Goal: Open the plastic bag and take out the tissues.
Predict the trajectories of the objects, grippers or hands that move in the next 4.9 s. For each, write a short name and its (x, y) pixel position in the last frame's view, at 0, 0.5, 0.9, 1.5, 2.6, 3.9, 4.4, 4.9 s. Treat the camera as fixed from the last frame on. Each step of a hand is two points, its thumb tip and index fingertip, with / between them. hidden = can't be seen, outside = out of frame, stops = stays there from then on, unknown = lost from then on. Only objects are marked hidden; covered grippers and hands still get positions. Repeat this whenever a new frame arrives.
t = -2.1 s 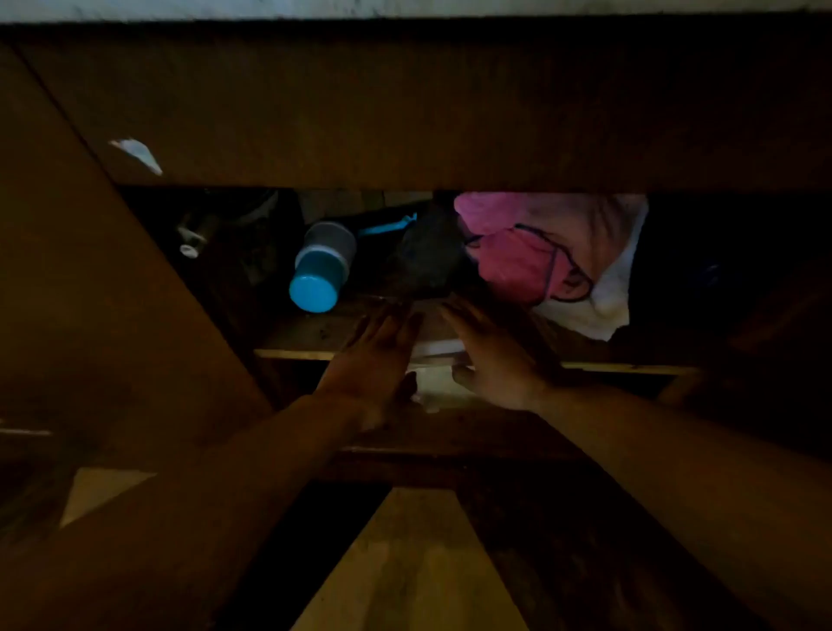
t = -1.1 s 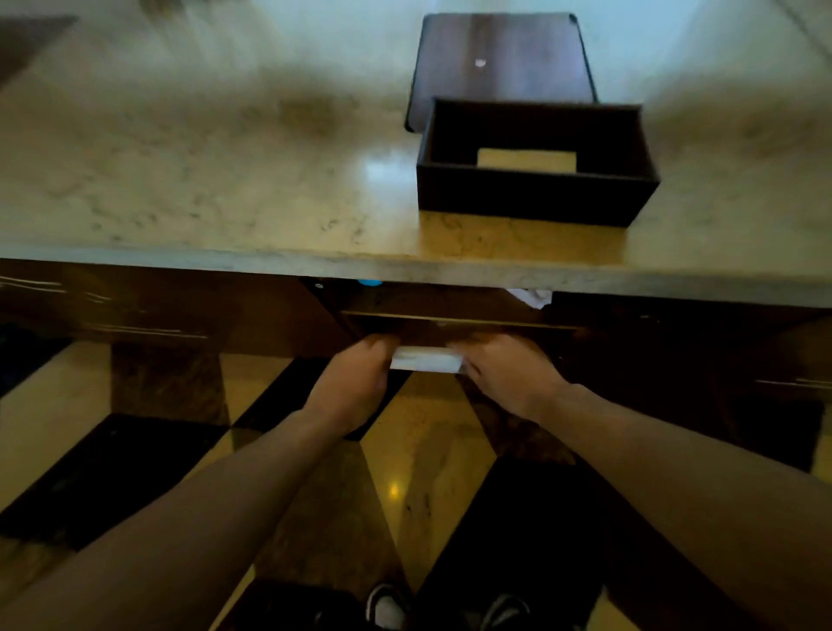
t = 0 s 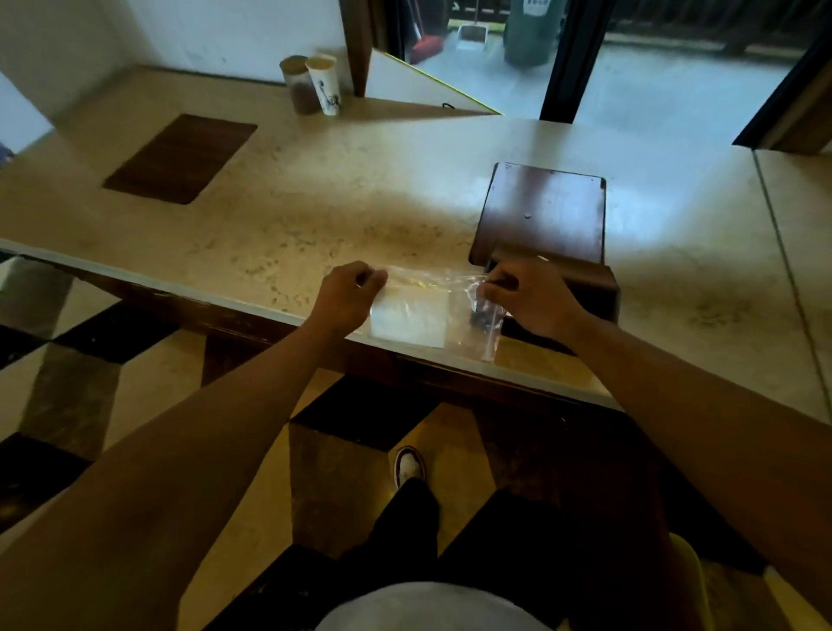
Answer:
clear plastic zip bag: (434, 310) (437, 276) (431, 255) (445, 256) (459, 256) (460, 263) (471, 272) (472, 260)
stack of white tissues: (410, 315) (420, 274) hidden hidden hidden (456, 255) (472, 269) (471, 251)
left hand: (383, 269)/(378, 287) (417, 246)/(407, 262) (423, 238)/(424, 246) (440, 235)/(439, 229) (458, 231)/(459, 249) (433, 257)/(415, 254) (459, 241)/(458, 258) (475, 240)/(466, 264)
right hand: (479, 287)/(487, 294) (459, 231)/(455, 238) (442, 224)/(438, 220) (451, 238)/(442, 230) (458, 246)/(460, 250) (488, 247)/(504, 251) (477, 232)/(468, 239) (468, 269)/(479, 274)

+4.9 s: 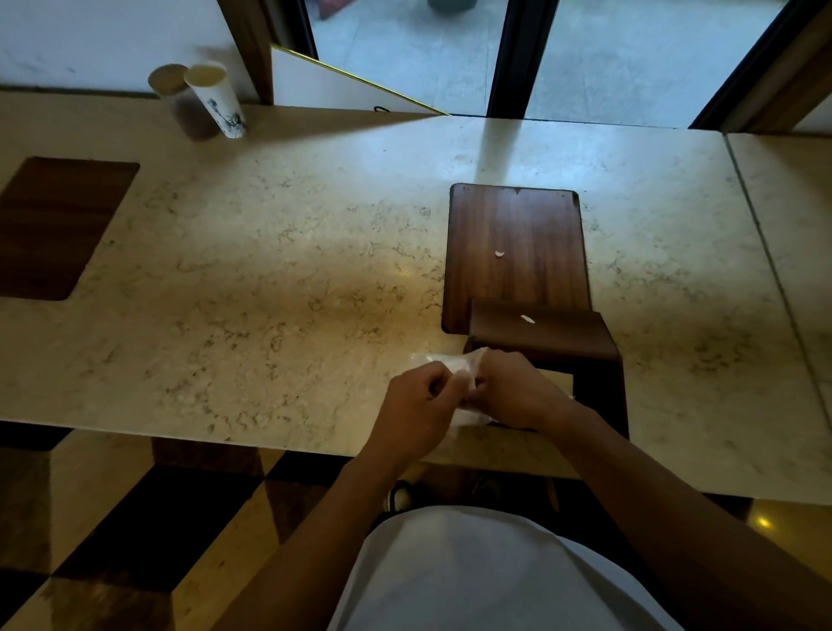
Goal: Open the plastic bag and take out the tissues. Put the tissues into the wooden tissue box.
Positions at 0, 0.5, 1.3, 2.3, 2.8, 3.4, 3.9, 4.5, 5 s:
clear plastic zip bag: (455, 377) (452, 372) (457, 389) (363, 363) (379, 381) (404, 362) stops
stack of white tissues: (455, 377) (438, 375) (449, 399) (502, 351) (471, 373) (507, 377) (567, 369) stops
left hand: (460, 371)/(452, 399) (415, 355)/(408, 356) (433, 385)/(436, 373) (340, 380)/(341, 379) (373, 416)/(352, 434) (441, 334)/(485, 362) (511, 375)/(506, 365) (516, 382)/(503, 388) (515, 381)/(502, 386)
right hand: (453, 395)/(469, 400) (478, 400)/(468, 357) (470, 398)/(474, 381) (526, 348)/(529, 336) (500, 365)/(504, 353) (526, 376)/(519, 362) (567, 386)/(568, 373) (568, 395)/(575, 394) (565, 391)/(577, 392)

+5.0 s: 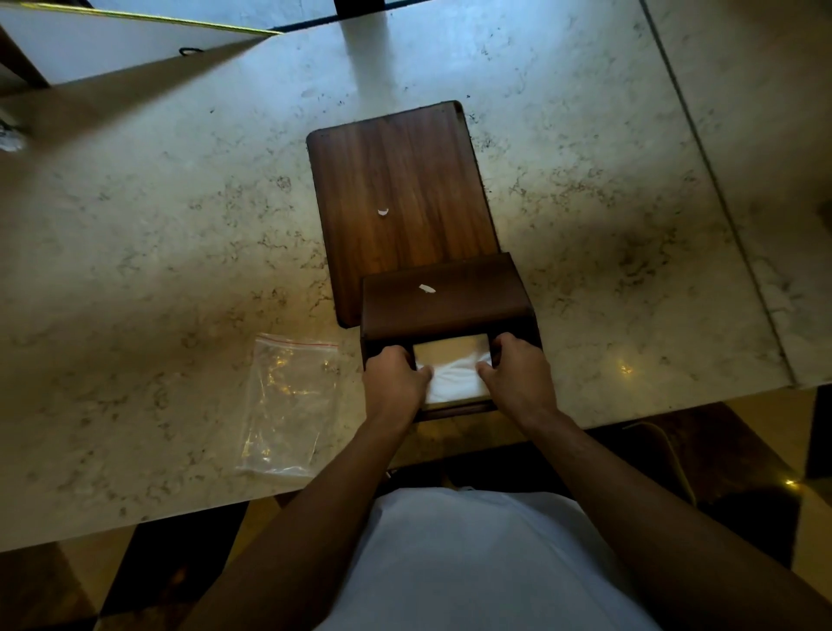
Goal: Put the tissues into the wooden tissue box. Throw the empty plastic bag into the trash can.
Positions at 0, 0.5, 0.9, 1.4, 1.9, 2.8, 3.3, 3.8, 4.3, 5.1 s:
stack of white tissues: (454, 368) (449, 372) (449, 372) (449, 372) hidden hidden (450, 330) (448, 350) stops
left hand: (427, 366)/(413, 377) (362, 311)/(354, 299) (360, 302)/(357, 296) (335, 305)/(344, 294) (360, 364)/(358, 346) (353, 316)/(376, 364) (341, 347)/(358, 350) (365, 381)/(355, 361) (369, 389)/(357, 371) (234, 394)/(241, 387)
right hand: (483, 360)/(496, 358) (523, 286)/(525, 283) (520, 277)/(516, 277) (538, 265)/(532, 263) (538, 337)/(533, 326) (526, 291)/(518, 332) (550, 312)/(543, 303) (525, 346)/(534, 313) (524, 352)/(532, 319) (328, 379)/(328, 347)

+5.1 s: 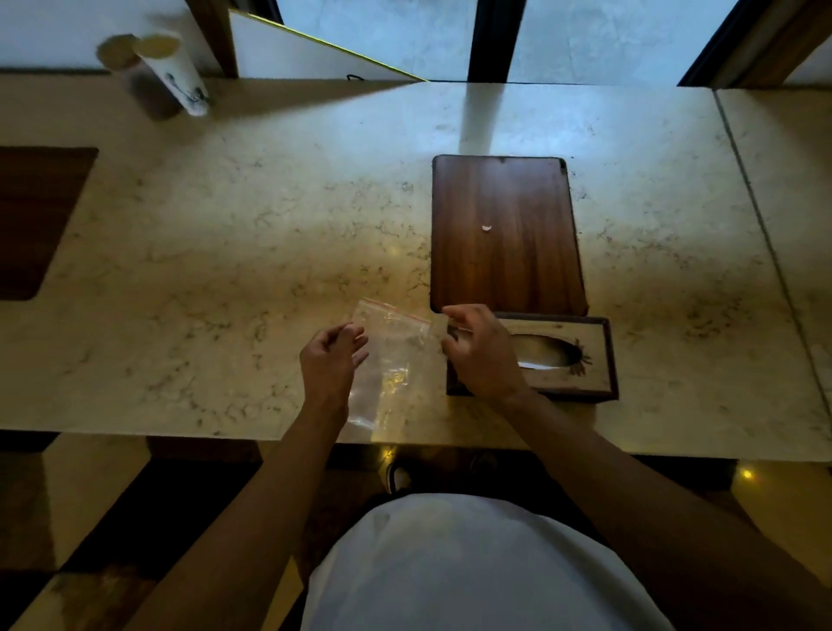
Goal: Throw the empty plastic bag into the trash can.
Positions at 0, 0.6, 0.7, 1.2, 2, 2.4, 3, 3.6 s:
clear plastic zip bag: (390, 370) (390, 370) (370, 364) (359, 381) (492, 391) (735, 470) outside (749, 586)
left hand: (348, 331)/(351, 330) (328, 359)/(325, 350) (330, 356)/(331, 356) (334, 372)/(336, 379) (445, 354)/(450, 355) (669, 420)/(678, 392) outside (719, 553)/(723, 555)
right hand: (439, 334)/(442, 310) (397, 383)/(411, 379) (399, 379)/(417, 363) (397, 378)/(397, 388) (555, 376)/(550, 381) (800, 473)/(789, 479) outside (742, 612)/(747, 611)

